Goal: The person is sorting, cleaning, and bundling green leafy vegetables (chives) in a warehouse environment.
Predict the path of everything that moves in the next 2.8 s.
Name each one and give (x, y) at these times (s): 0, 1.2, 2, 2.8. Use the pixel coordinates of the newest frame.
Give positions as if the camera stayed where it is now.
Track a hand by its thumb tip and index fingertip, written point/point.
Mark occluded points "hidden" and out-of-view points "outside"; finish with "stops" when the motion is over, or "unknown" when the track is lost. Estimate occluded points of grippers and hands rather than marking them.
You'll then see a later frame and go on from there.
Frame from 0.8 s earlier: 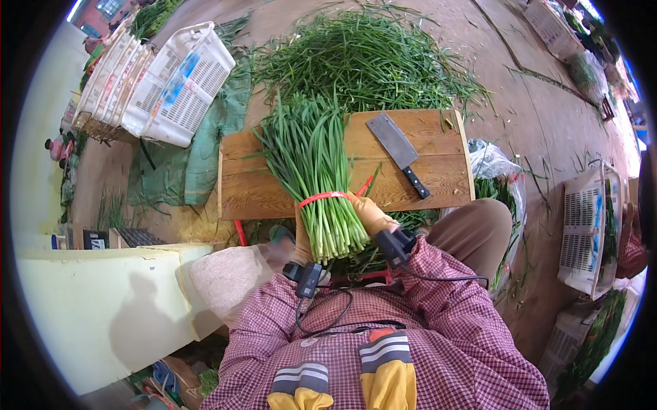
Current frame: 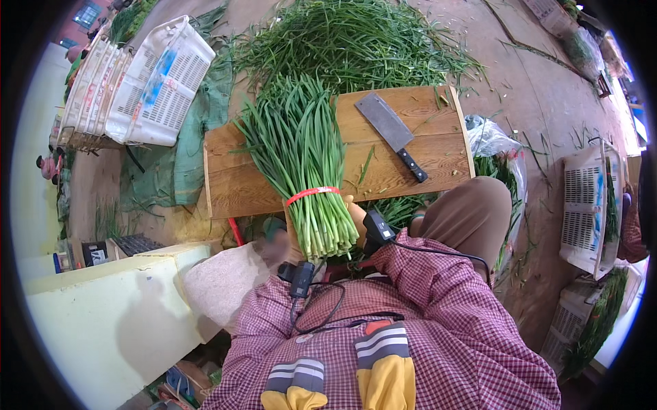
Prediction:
chive bundle with red tie: (303, 167) (358, 94) (313, 130) (323, 139)
left hand: (283, 201)/(329, 193) (340, 178)/(311, 144) (305, 179)/(279, 151) (304, 187)/(281, 156)
right hand: (334, 201)/(325, 209) (337, 172)/(334, 149) (299, 178)/(292, 170) (290, 178)/(293, 175)

